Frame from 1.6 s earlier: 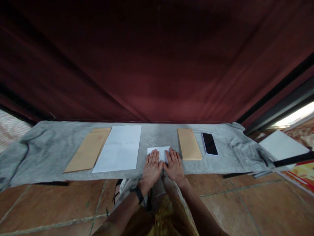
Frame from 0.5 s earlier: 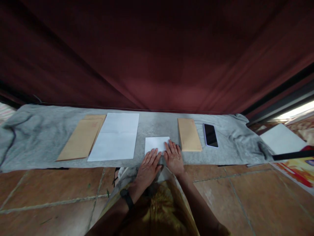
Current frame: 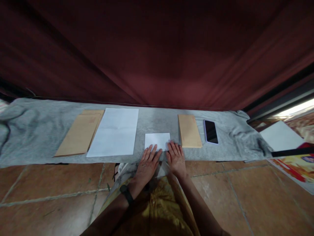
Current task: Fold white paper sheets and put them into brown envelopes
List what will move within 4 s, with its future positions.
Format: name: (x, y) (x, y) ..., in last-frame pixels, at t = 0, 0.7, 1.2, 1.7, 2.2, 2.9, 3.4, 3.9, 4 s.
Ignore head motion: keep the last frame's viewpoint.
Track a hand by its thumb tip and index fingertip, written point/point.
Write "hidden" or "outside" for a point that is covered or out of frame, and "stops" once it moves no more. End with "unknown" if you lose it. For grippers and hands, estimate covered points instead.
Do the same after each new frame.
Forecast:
left hand: (157, 162)/(161, 151) (155, 163)/(156, 151) (154, 163)/(152, 150) (154, 163)/(153, 149) (154, 154)/(154, 146) (157, 147)/(158, 138) (152, 148)/(151, 138) (147, 150)/(149, 140) (145, 150)/(148, 140)
right hand: (168, 154)/(167, 145) (169, 160)/(169, 150) (169, 157)/(168, 148) (164, 148)/(164, 140) (163, 144)/(164, 136) (162, 145)/(164, 136) (161, 146)/(164, 136) (167, 148)/(166, 139) (169, 148)/(166, 139)

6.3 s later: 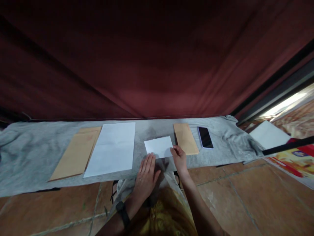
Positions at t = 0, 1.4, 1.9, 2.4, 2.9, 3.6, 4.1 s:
left hand: (158, 170)/(156, 157) (149, 149)/(149, 141) (154, 174)/(154, 162) (151, 178)/(153, 165) (149, 180)/(153, 166) (148, 179)/(153, 166) (149, 178)/(150, 163)
right hand: (172, 149)/(169, 149) (160, 167)/(158, 159) (160, 169)/(158, 160) (151, 165)/(148, 157) (144, 159)/(142, 151) (150, 161)/(148, 152) (165, 167)/(163, 157)

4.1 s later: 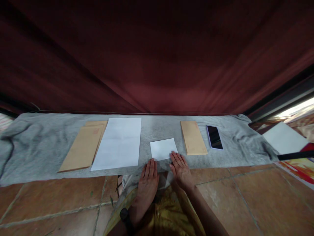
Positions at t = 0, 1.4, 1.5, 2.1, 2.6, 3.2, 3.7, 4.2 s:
left hand: (155, 175)/(157, 161) (162, 173)/(158, 161) (162, 168)/(157, 156) (159, 155)/(154, 144) (158, 157)/(154, 145) (160, 156)/(154, 145) (160, 157)/(154, 146) (156, 161)/(153, 151)
right hand: (171, 166)/(170, 155) (175, 167)/(174, 157) (176, 168)/(174, 157) (176, 168)/(174, 157) (164, 160)/(162, 150) (165, 152)/(164, 143) (169, 154)/(169, 144) (171, 151)/(171, 143)

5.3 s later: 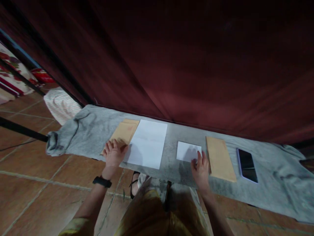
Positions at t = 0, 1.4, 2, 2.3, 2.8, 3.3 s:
brown envelope: (119, 138) (105, 133) (143, 149) (154, 155) (158, 157) (159, 159)
left hand: (127, 146)/(115, 140) (95, 144)/(92, 143) (157, 161)/(154, 157) (165, 167)/(161, 164) (169, 174)/(168, 172) (164, 175)/(169, 152)
right hand: (193, 161)/(197, 152) (189, 170)/(189, 160) (176, 167)/(174, 161) (174, 168)/(172, 167) (174, 165)/(170, 167) (177, 167)/(174, 166)

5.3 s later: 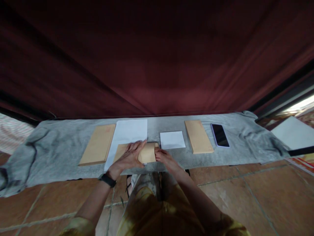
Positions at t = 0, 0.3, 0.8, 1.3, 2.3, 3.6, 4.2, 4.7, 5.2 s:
left hand: (142, 166)/(146, 142) (141, 167)/(146, 144) (141, 166)/(146, 144) (143, 168)/(146, 145) (176, 162)/(169, 150) (178, 162)/(169, 149) (179, 163)/(171, 150) (178, 164)/(170, 151) (170, 158)/(167, 150)
right hand: (155, 152)/(153, 154) (169, 155)/(165, 152) (174, 150)/(171, 144) (166, 145)/(164, 138) (179, 156)/(180, 147) (165, 138)/(164, 133) (168, 138)/(165, 132) (176, 150)/(173, 143) (179, 158)/(178, 149)

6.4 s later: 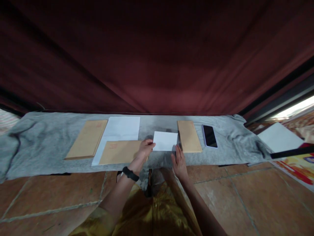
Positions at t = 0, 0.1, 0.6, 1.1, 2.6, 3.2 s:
folded white paper: (165, 141) (166, 143) (168, 153) (167, 154) (168, 151) (168, 151)
left hand: (157, 144)/(155, 145) (156, 146)/(155, 147) (148, 163)/(145, 142) (134, 165)/(140, 142) stops
right hand: (173, 156)/(175, 146) (176, 154)/(179, 145) (176, 156)/(175, 154) (176, 155)/(174, 154) (147, 154)/(144, 156) (142, 154)/(142, 157)

